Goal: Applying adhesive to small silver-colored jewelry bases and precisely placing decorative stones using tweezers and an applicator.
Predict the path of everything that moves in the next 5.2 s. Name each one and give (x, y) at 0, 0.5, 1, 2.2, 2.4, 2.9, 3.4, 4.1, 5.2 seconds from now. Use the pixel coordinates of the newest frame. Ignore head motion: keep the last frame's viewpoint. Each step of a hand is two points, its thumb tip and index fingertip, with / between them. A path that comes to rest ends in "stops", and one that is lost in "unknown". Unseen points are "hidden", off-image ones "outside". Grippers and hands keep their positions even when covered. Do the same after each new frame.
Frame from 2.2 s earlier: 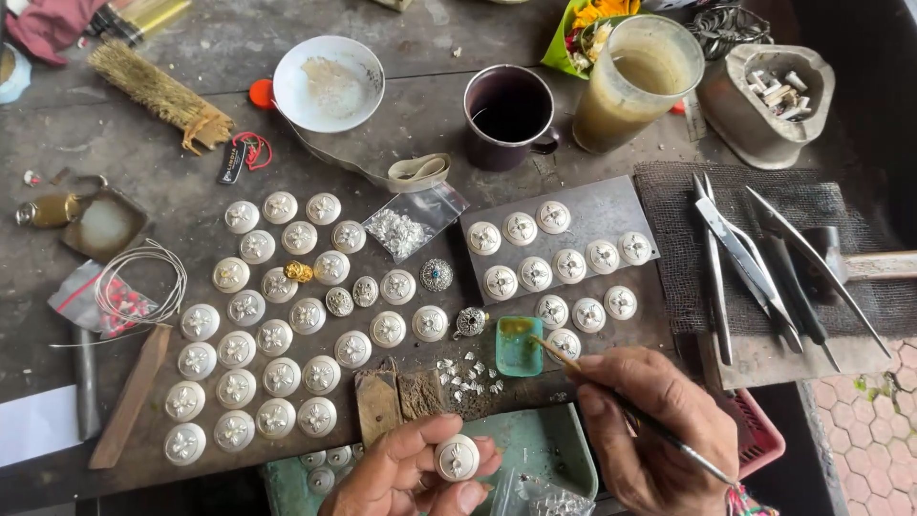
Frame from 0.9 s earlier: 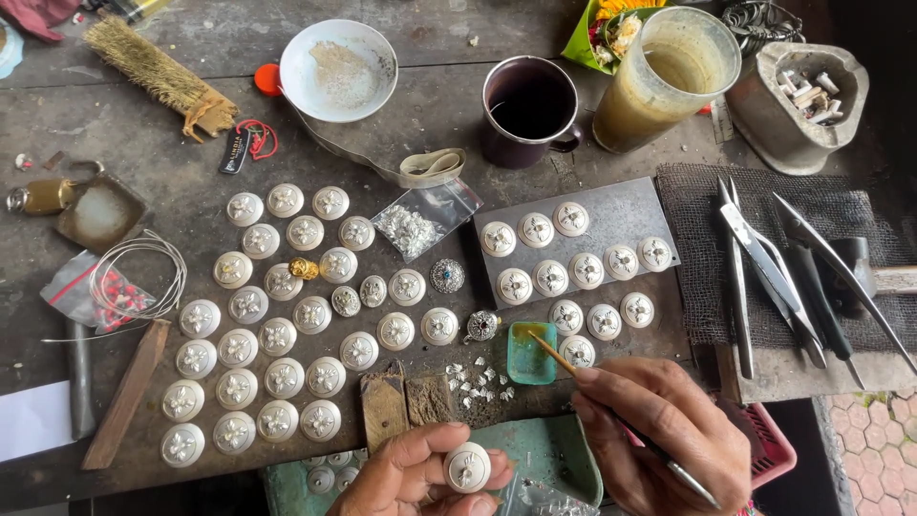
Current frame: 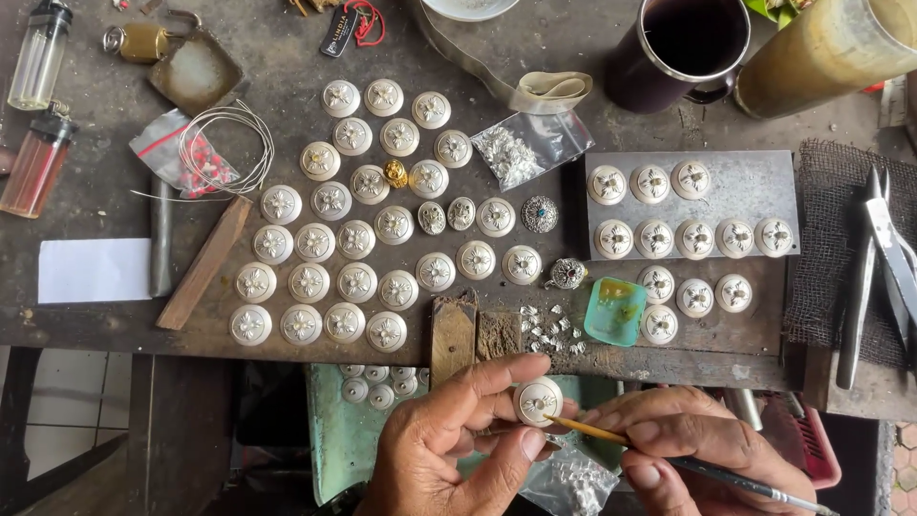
round silver jewelry base: (537, 401) (538, 403) (540, 403) (543, 407) (543, 407) (541, 405) (541, 409) (547, 424) (543, 419)
thin applicator brush: (688, 463) (682, 460) (687, 463) (685, 450) (692, 447) (792, 458) outside (814, 440) (658, 425)
long metal tweezers: (896, 265) (896, 265) (896, 265) (896, 265) (896, 265) (896, 265) (916, 281) (802, 476) (646, 449)
left hand: (536, 436)/(544, 361) (534, 435)/(541, 361) (537, 435)/(545, 362) (540, 438)/(547, 365) (541, 440)/(551, 367) (540, 428)/(545, 371) (561, 438)/(548, 380) (568, 455)/(551, 390) (562, 454)/(540, 390)
right hand: (633, 453)/(640, 443) (623, 453)/(631, 440) (630, 453)/(631, 438) (626, 447)/(634, 430) (643, 448)/(644, 436) (767, 461)/(740, 438) outside (745, 431)/(759, 389) (616, 418)/(612, 399)

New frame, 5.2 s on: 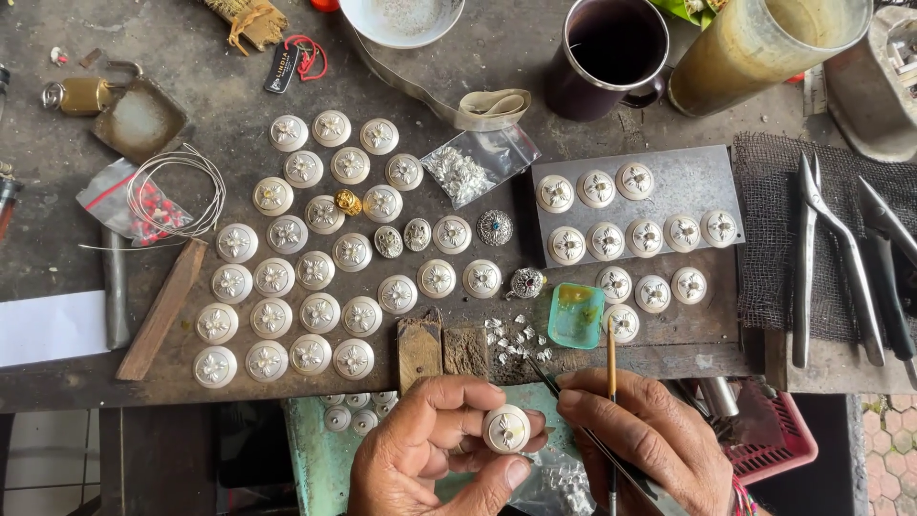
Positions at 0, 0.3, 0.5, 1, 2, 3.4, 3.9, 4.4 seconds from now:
thin applicator brush: (612, 423) (619, 429) (671, 426) (669, 440) (644, 436) stops
long metal tweezers: (609, 447) (618, 449) (669, 431) (655, 413) (628, 410) (659, 459) stops
right hand: (573, 421)/(567, 402) (576, 419)/(567, 402) (609, 406)/(613, 402) (632, 439)/(629, 415) (599, 436)/(602, 410) (606, 453)/(619, 435) (621, 443)/(633, 422) (608, 454)/(623, 430)

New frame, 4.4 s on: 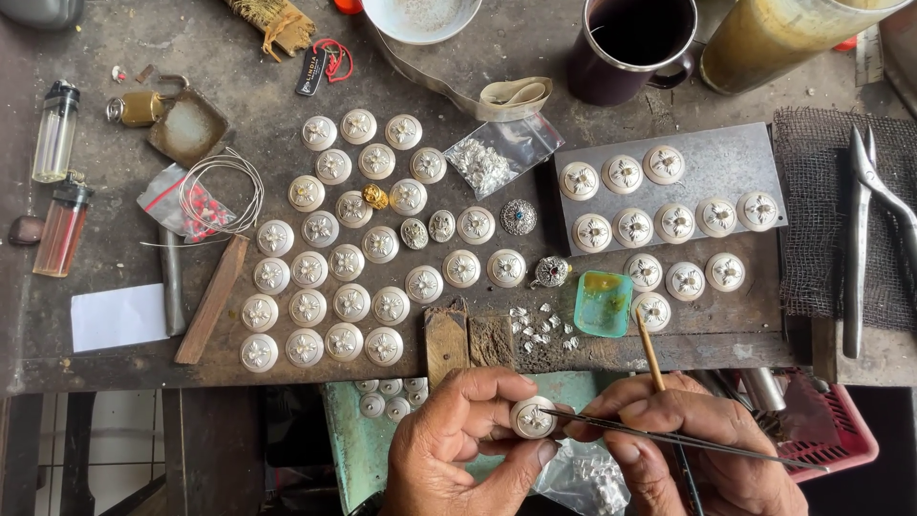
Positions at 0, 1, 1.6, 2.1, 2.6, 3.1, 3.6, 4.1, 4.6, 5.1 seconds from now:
round silver jewelry base: (533, 417) (534, 416) (534, 416) (533, 411) (537, 431) (540, 478) (551, 502) (533, 457) (540, 425) (541, 417)
thin applicator brush: (669, 420) (669, 416) (667, 419) (700, 420) (809, 445) (904, 505) (878, 511) (759, 486) (709, 504) (674, 468)
long metal tweezers: (681, 439) (680, 436) (679, 440) (708, 418) (795, 412) (869, 429) (839, 437) (734, 488) outside (637, 498)
left hand: (555, 443)/(531, 388) (554, 444)/(531, 389) (558, 444)/(530, 388) (547, 446)/(527, 383) (554, 460)/(533, 418) (571, 514)/(538, 462) outside/(547, 498) (572, 493)/(525, 431) (574, 453)/(540, 403) (567, 438)/(538, 399)
right hand: (630, 436)/(645, 413) (621, 429)/(640, 413) (613, 436)/(609, 449) (649, 422)/(667, 411) (750, 428)/(762, 395) (849, 470)/(842, 426) (811, 499)/(817, 455) (677, 501)/(688, 464) (650, 509)/(669, 480) (606, 484)/(632, 462)

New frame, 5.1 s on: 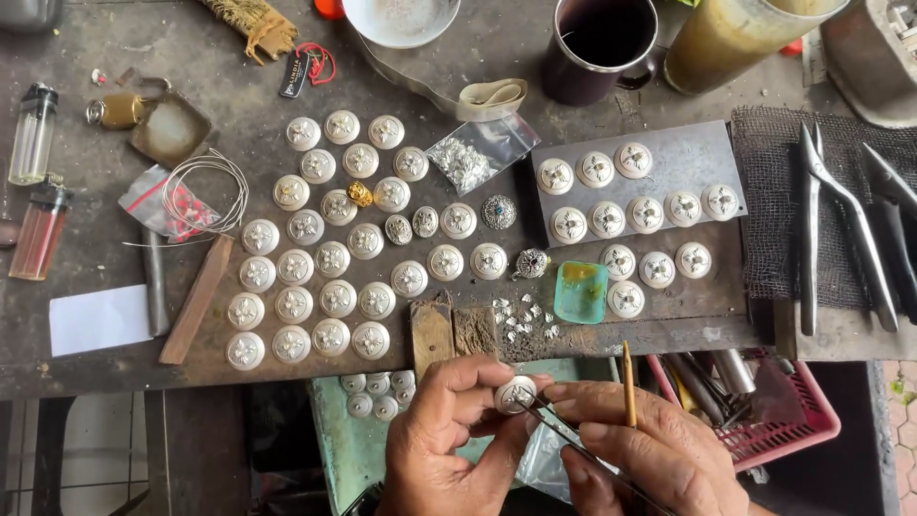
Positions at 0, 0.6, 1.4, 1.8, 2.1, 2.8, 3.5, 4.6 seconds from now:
round silver jewelry base: (514, 394) (494, 387) (494, 389) (475, 396) (478, 395) (486, 394) (489, 392) hidden
thin applicator brush: (632, 427) (658, 421) (657, 411) (736, 406) outside outside outside outside
long metal tweezers: (602, 462) (618, 453) (659, 434) (699, 426) (913, 277) (856, 248) stops
metal snips with dark handles: (894, 215) (894, 215) (894, 215) (894, 215) (894, 215) (894, 215) outside outside
left hand: (539, 413)/(511, 377) (524, 404)/(486, 370) (526, 412)/(482, 368) (504, 425)/(466, 372) (496, 418)/(458, 370) (511, 417)/(473, 367) (516, 408)/(481, 370) unknown
right hand: (571, 447)/(594, 424) (592, 443)/(601, 423) (608, 413)/(601, 416) (692, 432)/(688, 409) outside outside outside outside/(859, 312)

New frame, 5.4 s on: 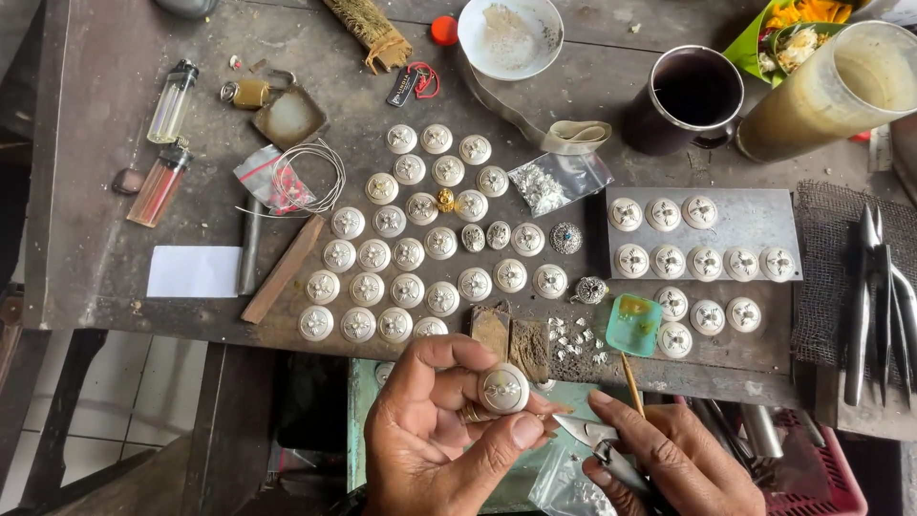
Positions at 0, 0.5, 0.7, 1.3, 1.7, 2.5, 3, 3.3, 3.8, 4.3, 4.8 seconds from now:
round silver jewelry base: (503, 388) (503, 389) (503, 389) (504, 386) (513, 400) (529, 412) (549, 416) (548, 415) (556, 416) (557, 416) (572, 425)
thin applicator brush: (645, 427) (642, 425) (640, 425) (634, 429) (899, 439) outside outside (892, 414) (754, 470) (735, 463) (763, 461)
long metal tweezers: (901, 315) (901, 315) (901, 315) (901, 315) (901, 315) (901, 315) (903, 337) outside (734, 440) (714, 442) (727, 419)
metal snips with dark handles: (619, 462) (613, 459) (613, 458) (609, 457) (877, 392) outside outside stops
left hand: (533, 419)/(492, 368) (537, 417)/(494, 368) (537, 416)/(493, 367) (537, 415)/(495, 367) (536, 425)/(500, 375) (553, 441)/(520, 389) (576, 436)/(543, 394) (571, 435)/(543, 393) (582, 443)/(550, 396) (583, 444)/(552, 396) (593, 450)/(563, 404)
right hand: (595, 454)/(597, 396) (596, 454)/(593, 393) (591, 449)/(595, 393) (589, 446)/(597, 399) (773, 405)/(853, 391) outside (909, 362)/outside outside (689, 453)/(703, 427) (671, 454)/(693, 433) (691, 442)/(704, 418)

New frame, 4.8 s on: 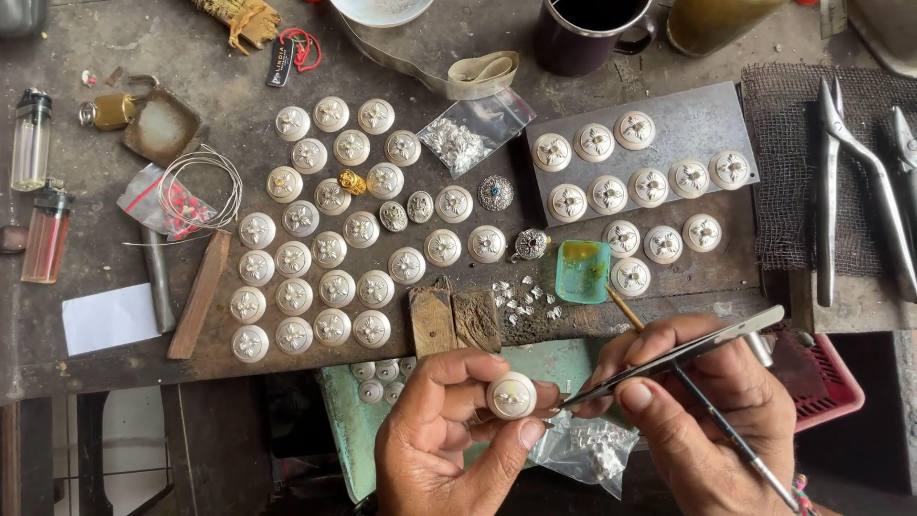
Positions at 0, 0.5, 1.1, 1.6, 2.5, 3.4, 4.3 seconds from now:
round silver jewelry base: (512, 396) (539, 406) (538, 406) (537, 405) (535, 407) stops
thin applicator brush: (702, 401) (697, 396) (690, 395) (690, 397) (679, 406) (665, 408) (669, 405)
long metal tweezers: (671, 357) (665, 354) (660, 355) (662, 357) (678, 390) stops
left hand: (536, 417)/(500, 375) (554, 429)/(539, 385) (554, 428)/(536, 384) (552, 430)/(533, 385) (561, 430)/(526, 382) (559, 432)/(531, 383) (560, 427)/(523, 385)
right hand: (625, 395)/(639, 364) (621, 388)/(633, 361) (611, 387)/(623, 363) (609, 388)/(622, 358) (615, 408)/(637, 382) (601, 412)/(622, 393) (609, 407)/(630, 385)

